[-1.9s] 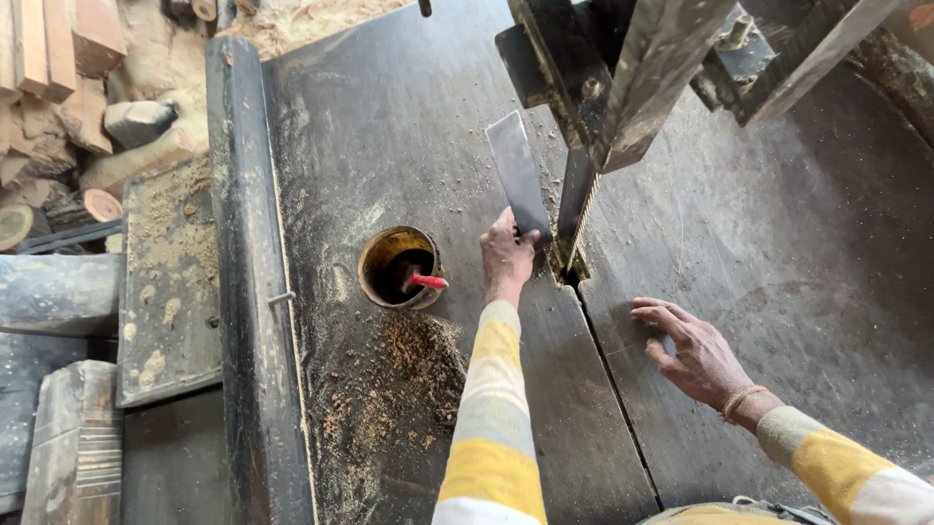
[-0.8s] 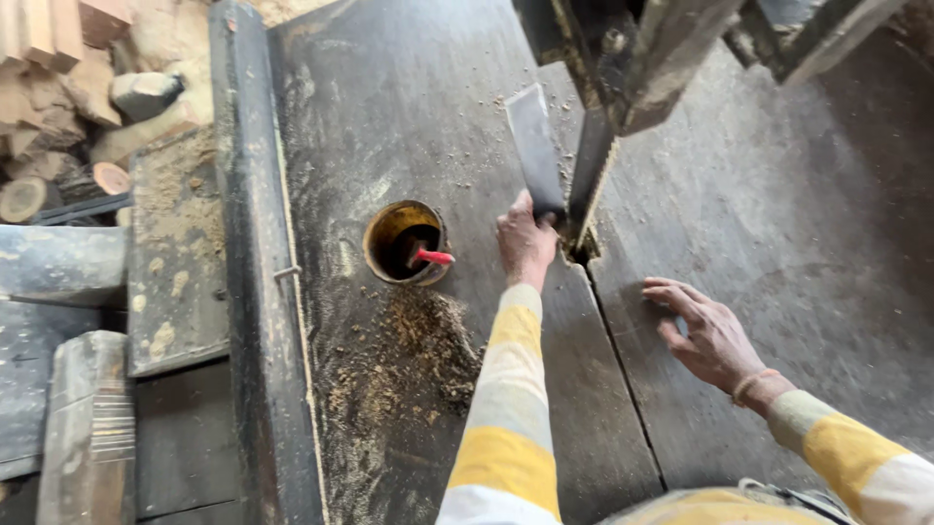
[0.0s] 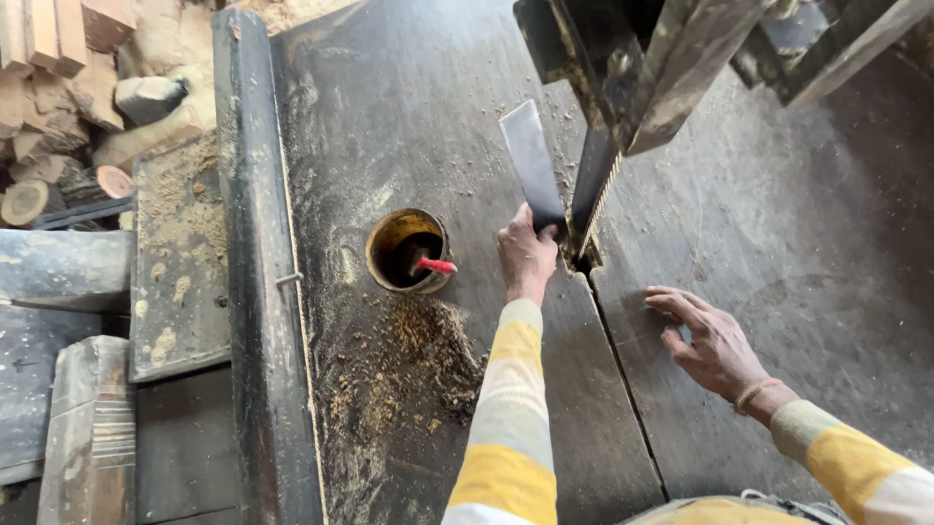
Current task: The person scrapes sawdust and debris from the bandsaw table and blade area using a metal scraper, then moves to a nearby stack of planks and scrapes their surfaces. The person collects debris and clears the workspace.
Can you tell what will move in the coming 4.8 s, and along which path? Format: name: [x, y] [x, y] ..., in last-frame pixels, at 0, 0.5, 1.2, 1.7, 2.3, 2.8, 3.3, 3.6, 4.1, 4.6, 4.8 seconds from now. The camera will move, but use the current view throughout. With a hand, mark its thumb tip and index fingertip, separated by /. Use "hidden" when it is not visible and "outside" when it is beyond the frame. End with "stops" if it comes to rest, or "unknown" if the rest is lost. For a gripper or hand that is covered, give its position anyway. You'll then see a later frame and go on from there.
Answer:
flat metal scraper: [534, 166] [547, 163] [551, 159] [539, 163] [544, 166] [545, 173] [531, 176] [536, 157] [528, 171] [536, 164] [528, 164]

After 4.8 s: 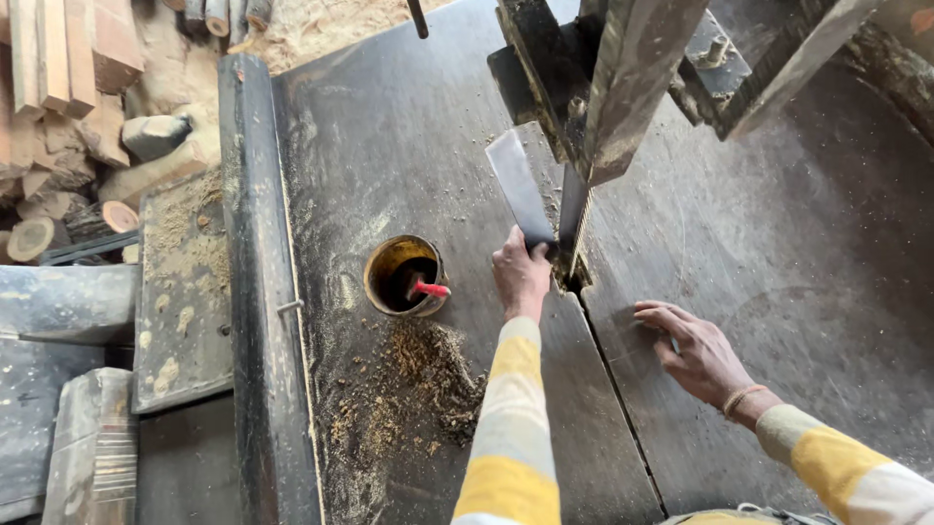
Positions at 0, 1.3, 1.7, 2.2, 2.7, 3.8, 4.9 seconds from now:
flat metal scraper: [521, 191] [640, 220] [593, 187] [582, 210] [586, 175] [598, 160] [602, 186]
left hand: [545, 245]/[528, 232] [583, 333]/[569, 340] [584, 333]/[568, 343] [586, 328]/[569, 341] [583, 328]/[569, 339] [582, 325]/[568, 337] [586, 321]/[575, 328]
right hand: [661, 343]/[640, 318] [617, 253]/[610, 231] [577, 224]/[583, 194] [577, 251]/[577, 226] [594, 228]/[580, 187] [585, 237]/[587, 190] [579, 208]/[604, 202]

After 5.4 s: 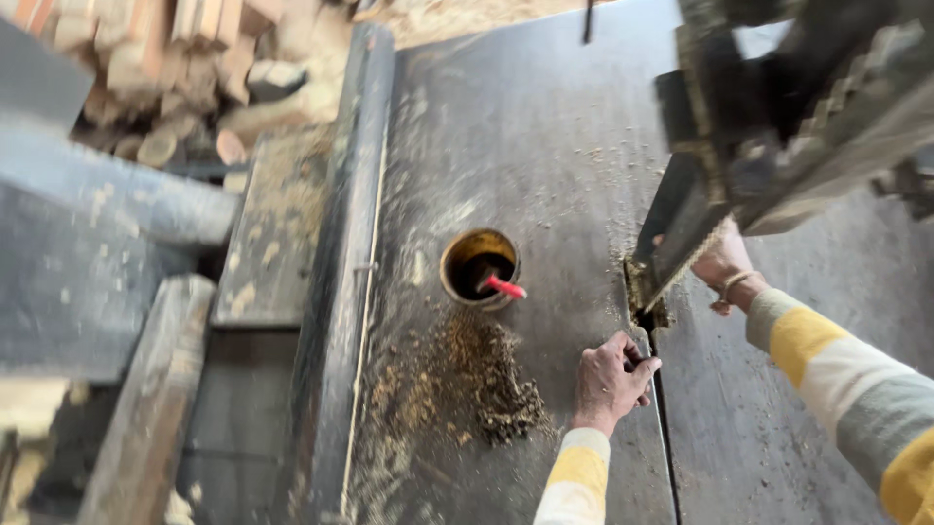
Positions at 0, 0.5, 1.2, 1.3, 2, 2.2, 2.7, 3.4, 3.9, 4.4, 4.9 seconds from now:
flat metal scraper: [667, 211] [608, 224] [615, 213] [617, 217] [634, 201] [630, 215] [615, 214] [622, 195] [661, 199] [682, 205] [704, 259]
left hand: [662, 354]/[641, 359] [663, 350]/[643, 354] [665, 349]/[644, 353] [663, 349]/[644, 354] [663, 348]/[644, 354] [663, 348]/[644, 355] [662, 348]/[644, 354] [660, 356]/[644, 362] [661, 357]/[645, 360] [663, 354]/[646, 360] [648, 336]/[639, 338]
right hand: [640, 232]/[658, 221] [621, 242]/[602, 223] [629, 238]/[624, 221] [628, 240]/[614, 223] [634, 238]/[609, 215] [637, 244]/[611, 220] [623, 244]/[607, 224] [632, 230]/[627, 194] [653, 273]/[655, 267] [665, 286]/[666, 286] [693, 280]/[688, 284]

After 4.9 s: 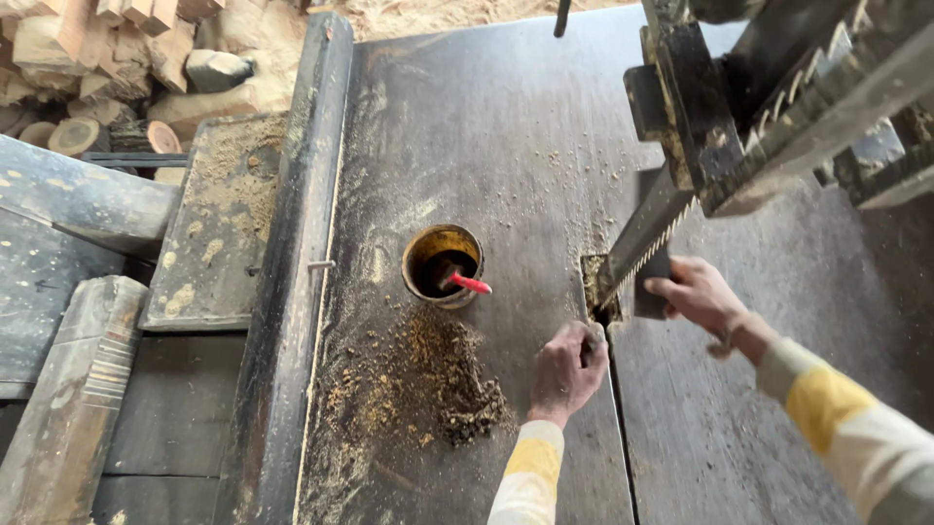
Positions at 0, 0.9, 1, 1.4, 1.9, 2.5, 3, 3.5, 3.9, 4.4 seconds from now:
flat metal scraper: [652, 260] [699, 295] [700, 298] [715, 296] [715, 296] [715, 296] [715, 296] [715, 296] [708, 300] [702, 311]
left hand: [604, 333]/[595, 335] [594, 304]/[588, 260] [595, 309]/[590, 261] [594, 341]/[583, 292] [590, 345]/[577, 301] [584, 346]/[568, 303] [587, 342]/[583, 323] [587, 349]/[579, 320] [610, 390]/[585, 330] [612, 403]/[570, 347]
right hand: [642, 280]/[638, 284] [669, 311]/[673, 325] [678, 316]/[680, 334] [656, 295]/[625, 269] [597, 306]/[592, 301] [606, 293]/[590, 280] [609, 335]/[594, 314] [633, 371]/[597, 330] [660, 329]/[726, 307] [686, 343]/[730, 326]

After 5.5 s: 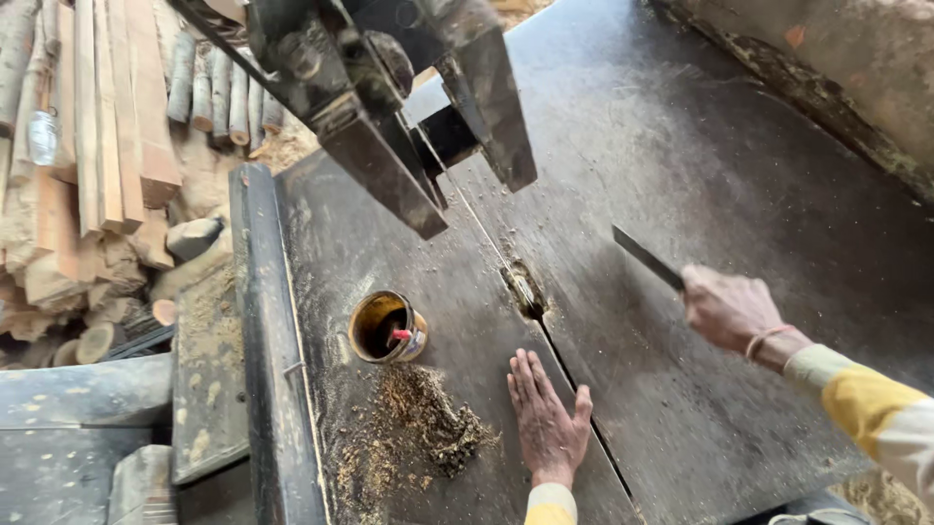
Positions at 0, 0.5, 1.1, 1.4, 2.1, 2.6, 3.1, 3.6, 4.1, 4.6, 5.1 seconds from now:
flat metal scraper: [652, 262] [685, 121] [513, 188] [438, 217] hidden hidden [569, 410] [678, 409] [687, 382] [696, 354] [727, 305]
yellow tin can with red-handled brush: [387, 328] [387, 328] [387, 328] [387, 328] [387, 328] [387, 328] [387, 328] [387, 328] [387, 328] [390, 325] [470, 359]
left hand: [579, 385]/[525, 351] [579, 352]/[520, 340] [510, 342]/[475, 343] [510, 341]/[472, 341] [522, 362]/[482, 349] [561, 403]/[521, 369] [554, 405]/[525, 367] [538, 407]/[525, 366] [416, 392]/[415, 388] [379, 339]/[386, 339] [452, 384]/[462, 378]
right hand: [688, 289]/[697, 290] [701, 169]/[708, 151] [547, 161]/[543, 149] [473, 217]/[474, 211] [590, 251]/[586, 245] [695, 311]/[676, 299] [639, 460]/[616, 437] [732, 477]/[714, 459] [846, 370]/[852, 362] [723, 405]/[738, 402] [749, 371]/[759, 363]

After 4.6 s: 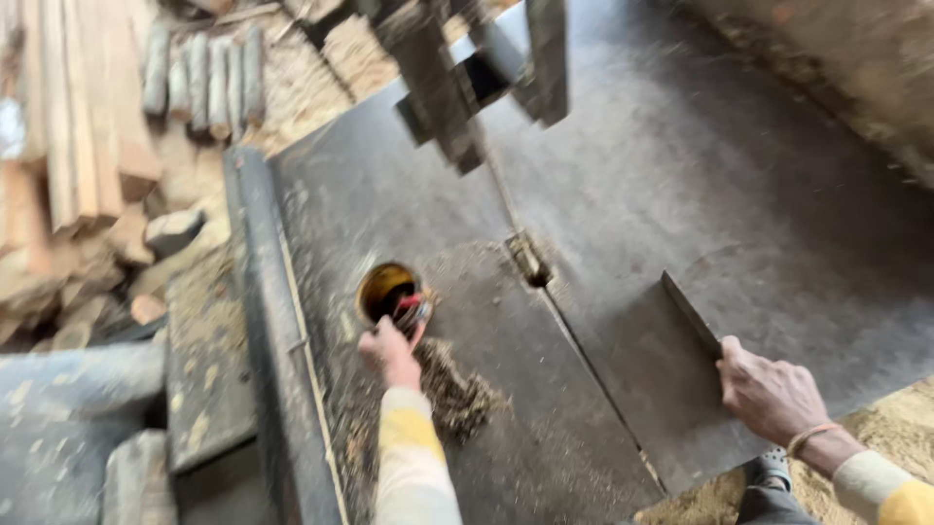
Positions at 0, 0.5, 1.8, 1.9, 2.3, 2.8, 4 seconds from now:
flat metal scraper: [695, 318] [726, 266] [561, 299] [550, 301] [495, 310] [501, 311] [504, 314]
yellow tin can with red-handled brush: [394, 299] [476, 328] [690, 221] stops
left hand: [385, 313]/[390, 314] [462, 349]/[471, 345] [392, 443]/[381, 431] [389, 442]/[374, 432] [403, 422]/[368, 419] [403, 417]/[371, 413] [407, 416]/[373, 412]
right hand: [722, 364]/[736, 360] [748, 327]/[757, 320] [560, 360]/[546, 338] [559, 340]/[555, 319] [529, 348]/[519, 324] [533, 350]/[523, 321] [535, 344]/[529, 322]

